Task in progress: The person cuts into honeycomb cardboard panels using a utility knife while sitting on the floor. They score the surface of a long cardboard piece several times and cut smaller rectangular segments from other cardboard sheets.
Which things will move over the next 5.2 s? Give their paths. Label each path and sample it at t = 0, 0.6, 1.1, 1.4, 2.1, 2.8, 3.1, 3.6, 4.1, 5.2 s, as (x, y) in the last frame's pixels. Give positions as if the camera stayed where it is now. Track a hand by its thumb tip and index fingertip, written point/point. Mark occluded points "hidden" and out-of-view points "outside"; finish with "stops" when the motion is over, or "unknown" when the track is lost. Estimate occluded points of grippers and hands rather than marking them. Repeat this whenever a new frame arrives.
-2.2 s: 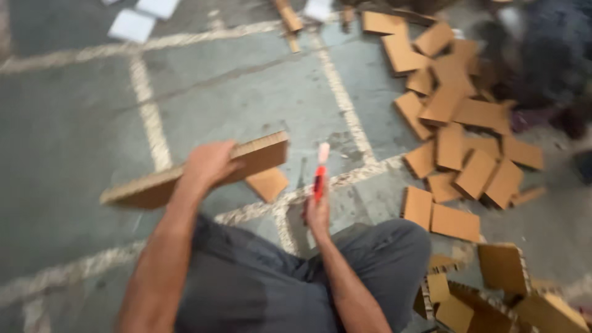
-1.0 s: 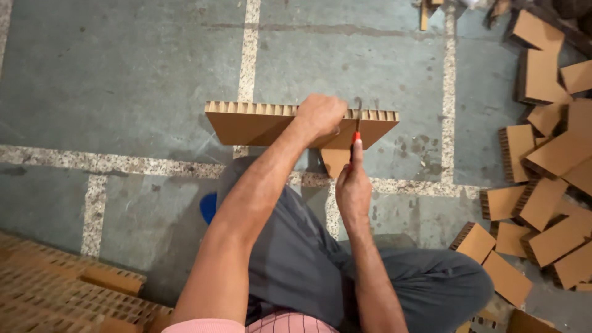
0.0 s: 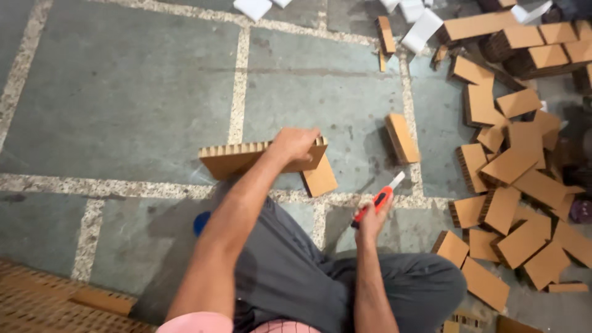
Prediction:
red utility knife: (380, 199) (347, 163) (340, 155) (339, 149) (359, 179) (343, 161) (340, 157) (336, 160) (336, 192) (357, 214)
short honeycomb cardboard panel: (263, 159) (310, 143) (309, 142) (308, 142) (289, 145) (327, 147) (330, 147) (331, 143) (308, 151) (327, 197)
small cardboard block: (402, 138) (449, 127) stops
small cardboard block: hidden hidden hidden hidden (373, 122) (449, 94) stops
left hand: (308, 155)/(311, 132) (319, 145)/(318, 132) (318, 145)/(318, 130) (317, 143)/(319, 129) (314, 142)/(315, 129) (315, 146)/(318, 133) (316, 146)/(319, 133) (319, 141)/(323, 129) (312, 148)/(312, 132) (314, 192)/(293, 158)
right hand: (366, 202)/(388, 192) (340, 190)/(355, 167) (333, 180)/(343, 157) (333, 175)/(343, 150) (351, 189)/(364, 173) (337, 186)/(350, 162) (334, 182)/(346, 158) (331, 186)/(339, 162) (339, 196)/(344, 179) (335, 217)/(341, 206)

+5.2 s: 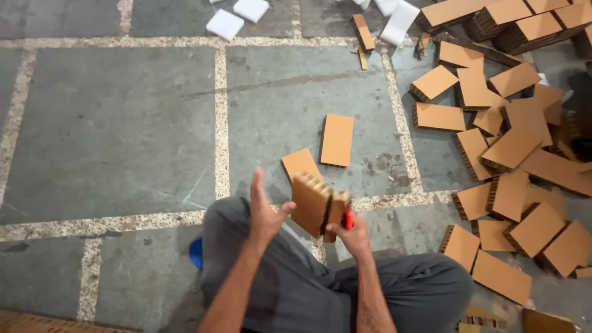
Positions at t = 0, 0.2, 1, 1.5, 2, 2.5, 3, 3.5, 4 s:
red utility knife: (349, 218) (329, 219) (329, 175) (321, 174) (377, 184) (420, 175) (441, 163) (504, 189) (421, 166)
short honeycomb cardboard panel: (316, 205) (306, 213) (310, 168) (310, 151) (295, 168) (351, 136) (384, 141) hidden hidden
small cardboard block: (337, 140) (337, 140) (337, 140) (337, 140) (337, 140) (337, 140) (373, 161) hidden hidden
thin cardboard strip: hidden hidden hidden hidden (357, 182) (357, 182) (357, 182) (357, 182) (344, 228)
left hand: (296, 204)/(272, 173) (298, 216)/(298, 186) (315, 165)/(311, 150) (315, 154)/(311, 140) (298, 162)/(297, 143) (341, 149)/(326, 141) (386, 153)/(372, 132) (425, 211)/(433, 202) (343, 231)/(339, 227)
right hand: (327, 225)/(332, 212) (315, 229)/(322, 216) (326, 200)/(332, 176) (320, 199)/(324, 176) (369, 196)/(384, 175) (412, 187)/(432, 168) (433, 173)/(450, 158) (483, 195)/(524, 194) (406, 175)/(434, 159)

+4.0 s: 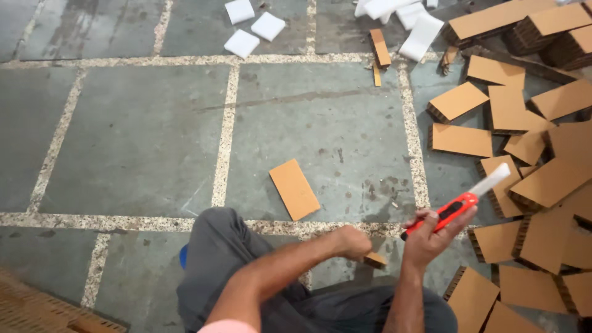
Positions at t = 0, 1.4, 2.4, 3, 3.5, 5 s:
red utility knife: (453, 209) hidden (372, 196) (387, 213) (397, 206) (360, 195)
long honeycomb cardboard panel: hidden outside (213, 151) (200, 124) (226, 131) (232, 128)
left hand: (357, 254)/(357, 250) (132, 159)/(131, 154) (411, 267)/(426, 267) (297, 157)/(295, 143) (328, 153)/(324, 138) (331, 143)/(330, 128)
right hand: (431, 214)/(473, 206) (308, 210)/(314, 191) (371, 237)/(374, 227) (368, 215)/(375, 207) (381, 212)/(401, 201) (357, 209)/(365, 185)

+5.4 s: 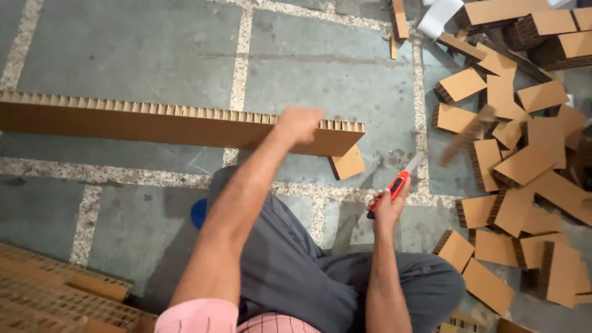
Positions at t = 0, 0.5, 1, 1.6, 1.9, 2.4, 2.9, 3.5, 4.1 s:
red utility knife: (397, 185) (365, 153) (362, 152) (361, 147) (363, 143) (360, 182) (351, 184) (365, 161) (357, 144)
long honeycomb cardboard panel: (180, 124) (203, 129) (205, 129) (206, 129) (211, 128) (183, 130) (188, 138) (191, 128) (195, 129)
small cardboard block: hidden hidden hidden hidden hidden (393, 146) (498, 174) stops
left hand: (311, 138)/(314, 124) (341, 141)/(339, 126) (343, 139)/(341, 122) (344, 139)/(341, 121) (344, 136)/(343, 121) (343, 139)/(341, 123) (297, 142)/(295, 127) (329, 139)/(322, 123) (331, 138)/(325, 121)
right hand: (381, 189)/(399, 178) (357, 179)/(371, 157) (354, 176)/(367, 155) (354, 170)/(367, 148) (354, 168)/(367, 145) (357, 189)/(369, 169) (347, 201)/(356, 178) (356, 181)/(374, 159) (350, 169)/(362, 144)

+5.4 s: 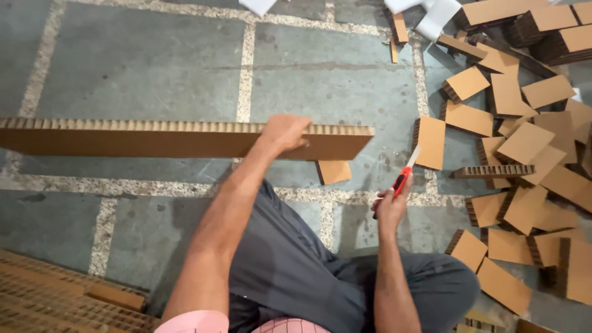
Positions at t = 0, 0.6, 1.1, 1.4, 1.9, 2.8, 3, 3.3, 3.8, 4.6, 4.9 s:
red utility knife: (401, 180) (349, 148) (349, 145) (338, 171) (401, 190) (348, 139) (349, 143) (337, 173) (416, 189) (351, 134) (344, 151)
long honeycomb cardboard panel: (185, 139) (196, 131) (204, 130) (201, 127) (181, 137) (199, 132) (204, 127) (180, 134) (184, 139) (219, 133) (220, 127)
small cardboard block: hidden hidden hidden hidden hidden hidden hidden (369, 138) (503, 110) stops
left hand: (308, 145)/(304, 128) (321, 138)/(317, 121) (322, 136)/(318, 119) (323, 134)/(318, 117) (295, 139)/(292, 123) (323, 135)/(316, 119) (324, 134)/(317, 120) (323, 140)/(315, 125) (302, 143)/(297, 127) (330, 134)/(325, 117) (331, 131)/(326, 115)
right hand: (389, 190)/(411, 174) (343, 172)/(354, 148) (342, 170)/(352, 147) (338, 194)/(341, 171) (390, 196)/(414, 181) (343, 165)/(353, 141) (341, 172)/(350, 148) (338, 196)/(341, 174) (402, 200)/(429, 184) (345, 160)/(356, 134) (341, 176)/(348, 152)

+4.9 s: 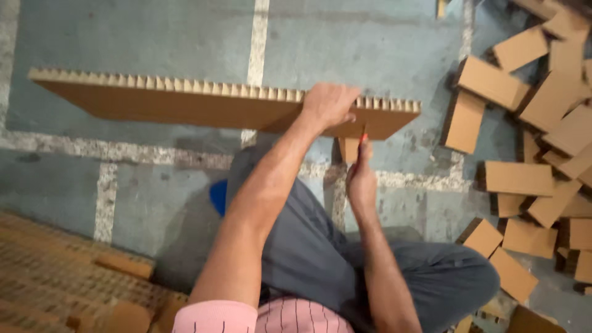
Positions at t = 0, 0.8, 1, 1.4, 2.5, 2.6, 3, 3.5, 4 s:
red utility knife: (363, 142) (383, 198) (443, 203) (385, 156) (373, 129) (366, 135) (369, 168) (388, 153) (378, 141)
long honeycomb cardboard panel: (227, 105) (207, 121) (208, 132) (243, 116) (248, 112) (240, 110) (210, 112) (266, 121) (274, 119)
small cardboard block: hidden (407, 169) (491, 193) (466, 189) stops
small cardboard block: hidden hidden hidden hidden hidden hidden (401, 134) (524, 148) (524, 148)
left hand: (353, 121)/(350, 100) (313, 135)/(309, 113) (316, 140)/(316, 117) (344, 130)/(343, 110) (346, 122)/(346, 101) (345, 121)/(346, 101) (329, 127)/(334, 103) (350, 130)/(348, 110) (353, 127)/(353, 105)
right hand: (356, 168)/(368, 143) (392, 205)/(395, 184) (434, 207)/(457, 196) (376, 181)/(395, 158) (362, 160)/(377, 134) (358, 165)/(371, 139) (372, 177)/(386, 159) (378, 176)/(400, 151) (368, 168)/(384, 143)

